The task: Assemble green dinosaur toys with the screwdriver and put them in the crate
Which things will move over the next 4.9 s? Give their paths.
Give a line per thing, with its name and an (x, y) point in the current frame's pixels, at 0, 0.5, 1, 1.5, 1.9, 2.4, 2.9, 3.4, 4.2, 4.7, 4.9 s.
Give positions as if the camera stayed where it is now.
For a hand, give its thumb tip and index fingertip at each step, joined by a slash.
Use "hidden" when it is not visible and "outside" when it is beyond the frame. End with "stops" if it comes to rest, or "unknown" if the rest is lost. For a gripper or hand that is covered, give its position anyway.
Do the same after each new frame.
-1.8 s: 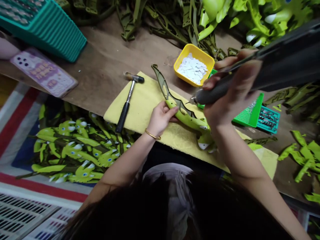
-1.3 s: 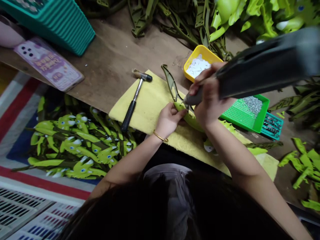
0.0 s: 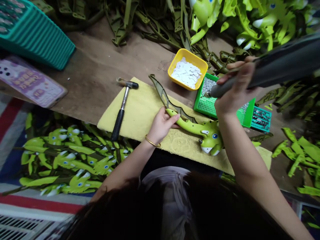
assembled green dinosaur toy sword: (201, 129) (190, 128) (192, 130) (208, 133) (188, 153) (148, 140) (93, 122) (96, 122) (108, 127) (74, 146) (96, 157)
small black-handled hammer: (123, 107) (123, 107) (123, 107) (123, 107) (123, 107) (123, 107) (123, 107) (123, 107) (123, 107) (132, 108) (159, 105)
left hand: (183, 115)/(173, 112) (182, 114)/(172, 113) (176, 116)/(168, 116) (210, 140)/(207, 122) (181, 153)/(184, 145) unknown
right hand: (253, 64)/(245, 63) (181, 96)/(187, 81) (203, 84)/(196, 77) (308, 86)/(296, 93) (279, 82)/(248, 87) (243, 92)/(235, 94) unknown

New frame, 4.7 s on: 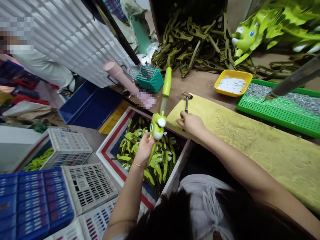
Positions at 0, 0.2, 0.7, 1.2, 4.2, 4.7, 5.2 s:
assembled green dinosaur toy sword: (159, 121) (164, 134) (168, 142) (176, 135) hidden hidden hidden
small black-handled hammer: (186, 108) (204, 105) (204, 106) (198, 129) (191, 117) stops
left hand: (158, 136)/(154, 136) (161, 147)/(154, 144) (164, 153)/(155, 150) (174, 147)/(165, 145) outside (301, 169)/(291, 165) (296, 167)/(287, 163)
right hand: (176, 120)/(181, 119) (206, 119)/(205, 107) (213, 128)/(208, 116) (209, 145)/(202, 135) unknown

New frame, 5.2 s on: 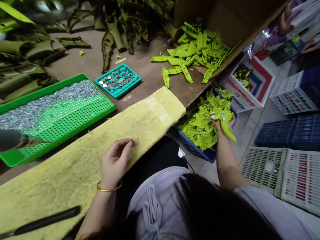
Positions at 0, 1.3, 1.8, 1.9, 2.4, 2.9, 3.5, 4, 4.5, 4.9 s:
hollow green dinosaur shell half: (223, 121) hidden (212, 117) (201, 121) (189, 133) (127, 138) (111, 135) (109, 136) (111, 136) (101, 136)
left hand: (132, 144)/(131, 142) (132, 148)/(131, 145) (146, 154)/(147, 151) (170, 152)/(170, 150) (192, 136)/(190, 133) (118, 137)/(116, 128) (92, 138)/(93, 134) (91, 139)/(93, 132) (94, 137)/(95, 131) (94, 137)/(95, 132)

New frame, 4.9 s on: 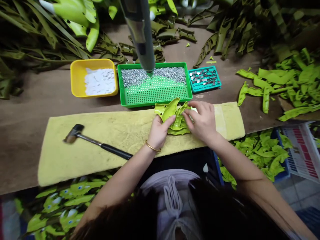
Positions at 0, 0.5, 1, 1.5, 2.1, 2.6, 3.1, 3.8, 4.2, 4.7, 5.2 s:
hollow green dinosaur shell half: (176, 117) (180, 128) (183, 127) (176, 122) (175, 121) (173, 121) (173, 121) (182, 119) (185, 117) (174, 122) (175, 118)
dark olive toy blade piece: hidden hidden hidden hidden hidden outside (74, 133) (111, 101) (124, 123) (124, 125) (128, 118)
tiny LED light module: hidden hidden (185, 153) (185, 153) hidden hidden (173, 134) hidden hidden hidden hidden
left hand: (175, 115)/(171, 111) (178, 123)/(171, 112) (173, 147)/(169, 131) (159, 130)/(165, 121) (28, 86)/(25, 82) outside (55, 115)/(45, 114) (158, 122)/(154, 126) (170, 124)/(170, 112) (167, 124)/(168, 116) (119, 127)/(118, 127)
right hand: (184, 115)/(184, 113) (200, 123)/(193, 119) (178, 82)/(183, 85) (177, 102)/(174, 97) (179, 131)/(177, 128) (177, 131)/(176, 130) (181, 129)/(180, 128) (182, 135)/(179, 132) (179, 138)/(175, 136) (173, 122)/(170, 116) (176, 121)/(173, 114)

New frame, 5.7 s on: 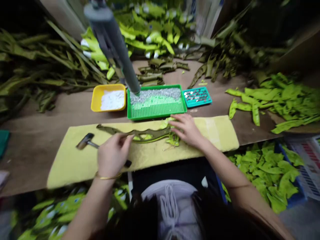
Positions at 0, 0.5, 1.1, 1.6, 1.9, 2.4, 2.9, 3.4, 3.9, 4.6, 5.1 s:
hollow green dinosaur shell half: (170, 130) (177, 130) (174, 127) (173, 127) (172, 126) (174, 128) (177, 128) (177, 128) (177, 126) (174, 130) (174, 131)
dark olive toy blade piece: (138, 135) (138, 135) (133, 138) stops
green dinosaur shell half with blue eye: (95, 48) (95, 48) (95, 48) (95, 48) (95, 48) (95, 48) (95, 48) (95, 48) (95, 48) (95, 48) (107, 39)
tiny LED light module: hidden hidden hidden (169, 137) (169, 136) (174, 141) (174, 139) (175, 139) (175, 137) (173, 138) (171, 139)
left hand: (132, 137)/(129, 140) (175, 143)/(176, 144) (170, 136)/(169, 135) (169, 142)/(169, 136) (169, 142)/(169, 136) (172, 145)/(174, 142) (173, 137)/(171, 141) (175, 136)/(170, 140) (177, 136)/(170, 140) (146, 122)/(149, 113) (101, 19)/(95, 31)
right hand: (171, 130)/(169, 125) (184, 144)/(185, 136) (171, 139)/(170, 138) (173, 138)/(172, 138) (172, 138)/(171, 138) (175, 143)/(175, 142) (177, 143)/(177, 142) (177, 144)/(176, 141) (176, 142)/(179, 144) (177, 145)/(173, 141) (181, 145)/(176, 140)

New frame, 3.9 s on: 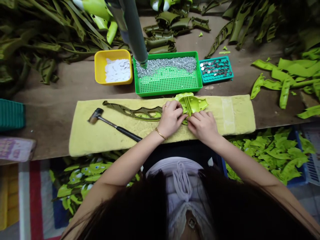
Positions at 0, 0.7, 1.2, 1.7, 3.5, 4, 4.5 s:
hollow green dinosaur shell half: (189, 105) (186, 109) (185, 111) (185, 111) (177, 119) (177, 119) (193, 109)
dark olive toy blade piece: (142, 113) (143, 114) (143, 114) (143, 114) (119, 101) (111, 118) (115, 120)
green dinosaur shell half with blue eye: (98, 10) (98, 10) outside outside (181, 109) (181, 110) (204, 104)
left hand: (189, 116)/(181, 120) (158, 97)/(161, 86) outside outside (137, 109)/(135, 113) (169, 123)/(170, 114) (163, 121)/(165, 109)
right hand: (188, 121)/(190, 124) (189, 125)/(185, 120) (194, 124)/(189, 119) (199, 126)/(198, 119) (204, 103)/(198, 105) (201, 114)/(198, 106) (175, 119)/(172, 107)

